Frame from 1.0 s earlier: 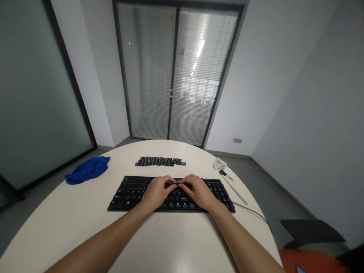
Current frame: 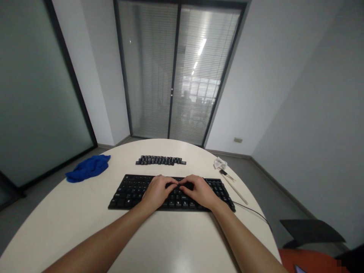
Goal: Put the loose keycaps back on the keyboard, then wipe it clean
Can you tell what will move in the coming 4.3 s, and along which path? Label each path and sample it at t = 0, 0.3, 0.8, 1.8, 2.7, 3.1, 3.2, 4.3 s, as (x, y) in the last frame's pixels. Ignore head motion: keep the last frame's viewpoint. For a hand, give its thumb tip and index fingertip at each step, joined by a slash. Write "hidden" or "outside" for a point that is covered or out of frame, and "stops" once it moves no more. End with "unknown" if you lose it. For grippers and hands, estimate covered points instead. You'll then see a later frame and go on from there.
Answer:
right hand: (182, 188)/(178, 185) (183, 189)/(179, 187) (183, 188)/(179, 187) (184, 189)/(178, 188) (184, 190)/(181, 191) (184, 191)/(183, 194) (184, 191)/(183, 194) (186, 184)/(185, 180)

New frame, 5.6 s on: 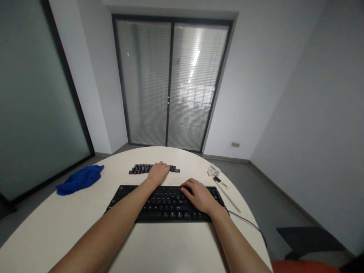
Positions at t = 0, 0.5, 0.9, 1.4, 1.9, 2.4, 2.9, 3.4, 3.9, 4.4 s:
black keycap: hidden (169, 174) (164, 189) (168, 191) (169, 193) (169, 195) (169, 196) hidden hidden hidden
left hand: (167, 171)/(169, 172) (168, 176)/(170, 176) (164, 192)/(167, 189) (166, 193)/(169, 190) (166, 195)/(172, 192) (166, 197)/(168, 197) (166, 198)/(169, 199) (164, 199)/(168, 199) (164, 198)/(168, 199) (162, 196)/(167, 198)
right hand: (182, 188)/(181, 188) (182, 188)/(181, 188) (177, 190)/(175, 189) (174, 194)/(170, 193) (174, 194)/(170, 195) (174, 195)/(170, 195) (174, 196)/(170, 196) (171, 197)/(170, 196) stops

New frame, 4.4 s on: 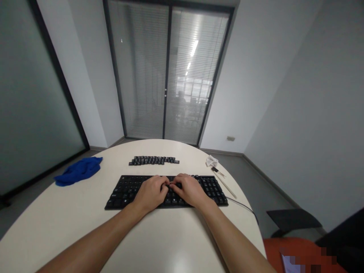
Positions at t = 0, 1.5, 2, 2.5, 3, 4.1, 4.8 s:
left hand: (164, 185)/(169, 186) (166, 180)/(170, 178) (163, 170)/(164, 168) (162, 165)/(164, 164) (163, 162)/(165, 164) (164, 181)/(166, 178) (162, 180)/(165, 177)

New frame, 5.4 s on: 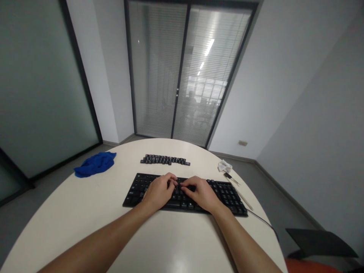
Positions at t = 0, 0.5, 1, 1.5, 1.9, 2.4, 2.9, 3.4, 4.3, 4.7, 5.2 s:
left hand: (172, 182)/(177, 181) (172, 183)/(177, 182) (173, 185)/(180, 182) (174, 187)/(180, 185) (173, 185)/(179, 183) (173, 185)/(179, 183) (172, 185)/(178, 182) (171, 184)/(177, 181) (177, 191)/(179, 192) (176, 192)/(179, 193) (174, 187)/(180, 187)

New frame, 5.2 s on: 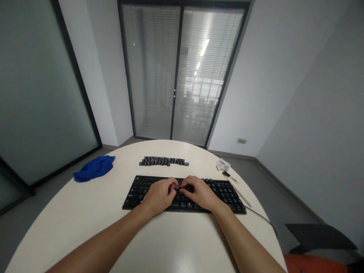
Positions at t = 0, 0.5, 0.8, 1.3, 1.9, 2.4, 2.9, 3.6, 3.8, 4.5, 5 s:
black keycap: hidden hidden hidden hidden (173, 173) (171, 182) (177, 187) (177, 187) (177, 187) (176, 187) (173, 189)
left hand: (173, 188)/(178, 187) (167, 176)/(170, 175) (167, 167)/(170, 166) (168, 166)/(172, 164) (170, 174)/(174, 171) (170, 184)/(172, 182) (172, 187)/(175, 184) (172, 187)/(175, 184) (172, 187)/(175, 184) (173, 188)/(176, 187) (167, 187)/(173, 184)

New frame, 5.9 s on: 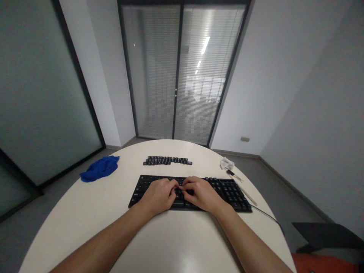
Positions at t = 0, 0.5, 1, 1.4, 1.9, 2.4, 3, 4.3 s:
black keycap: hidden hidden hidden hidden hidden hidden (173, 172) (174, 186)
left hand: (173, 189)/(177, 189) (174, 193)/(179, 191) (175, 194)/(180, 185) (173, 178)/(173, 176) (168, 165)/(169, 162) (170, 162)/(171, 163) (173, 173)/(175, 171) (173, 187)/(177, 185)

